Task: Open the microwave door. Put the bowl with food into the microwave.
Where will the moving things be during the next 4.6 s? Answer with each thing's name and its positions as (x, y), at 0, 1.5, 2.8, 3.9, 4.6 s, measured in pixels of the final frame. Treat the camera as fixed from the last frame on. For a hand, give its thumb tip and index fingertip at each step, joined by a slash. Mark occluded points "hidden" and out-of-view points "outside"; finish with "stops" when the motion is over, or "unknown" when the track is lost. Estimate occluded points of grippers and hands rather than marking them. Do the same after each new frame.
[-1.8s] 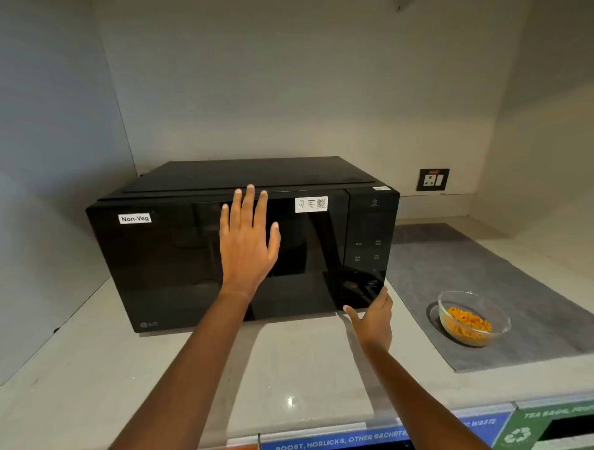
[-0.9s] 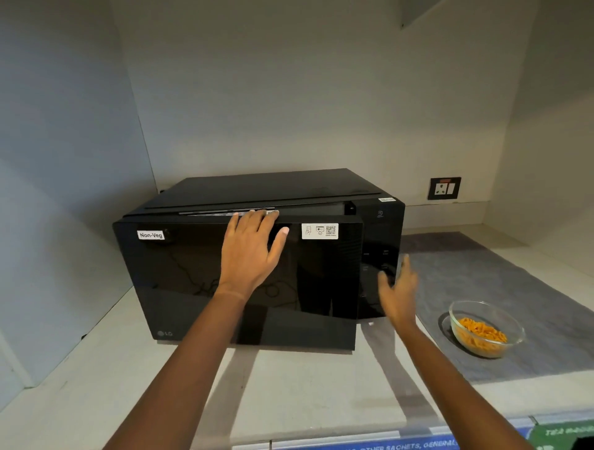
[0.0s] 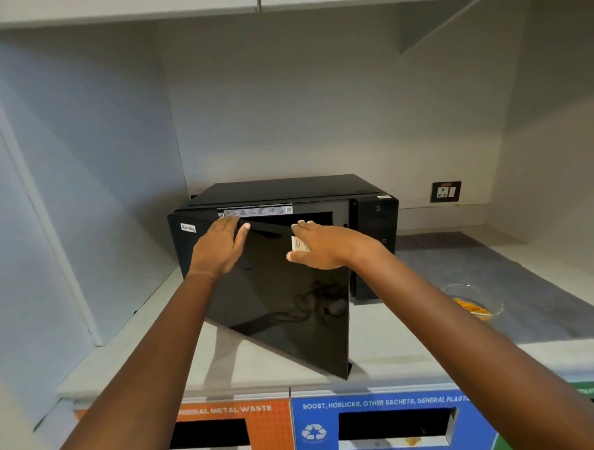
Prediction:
black microwave door: (258, 289) (149, 337) (143, 290) stops
glass bowl of orange food: (472, 305) (472, 305) (472, 305) (470, 311) (396, 310)
left hand: (244, 226)/(236, 217) (109, 251)/(127, 237) (355, 249)/(339, 242) (440, 282)/(443, 300) (363, 292)/(377, 288)
right hand: (288, 253)/(291, 222) outside/(49, 276) (404, 253)/(424, 240) (506, 291)/(481, 295) (426, 295)/(406, 292)

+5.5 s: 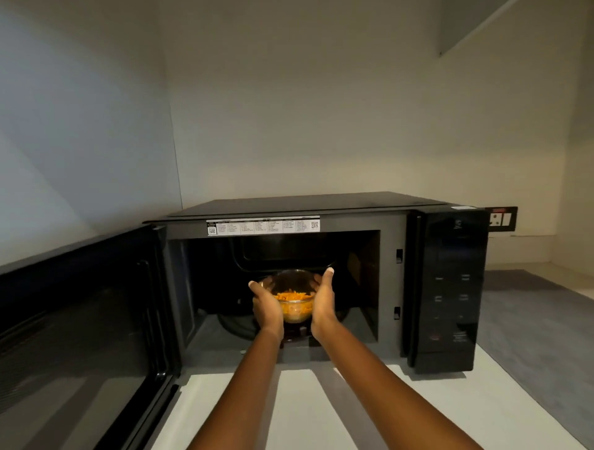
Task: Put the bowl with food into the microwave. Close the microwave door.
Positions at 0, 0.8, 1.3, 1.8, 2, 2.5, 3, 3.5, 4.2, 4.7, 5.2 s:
black microwave door: (70, 348) (70, 348) (70, 348) (70, 348) (70, 348) (70, 348) (70, 348) (47, 448) (273, 363) (284, 320) (280, 310)
glass bowl of orange food: (294, 299) (285, 288) (283, 288) (282, 285) (282, 285) (282, 285) (282, 285) (282, 285) hidden hidden hidden
left hand: (251, 281)/(269, 284) (249, 273)/(270, 273) (249, 274)/(267, 274) (233, 270)/(245, 286) (230, 277)/(236, 285) (244, 387)/(228, 365) (167, 352)/(145, 308) outside (257, 235)/(230, 247) (296, 240)/(273, 218) (294, 244)/(278, 208)
right hand: (326, 270)/(308, 276) (307, 265)/(295, 274) (307, 266)/(294, 275) (312, 266)/(310, 279) (305, 283)/(315, 282) (310, 395)/(326, 371) outside/(358, 426) outside/(360, 437) outside/(395, 417) (431, 436)/(438, 403) (423, 440)/(430, 401)

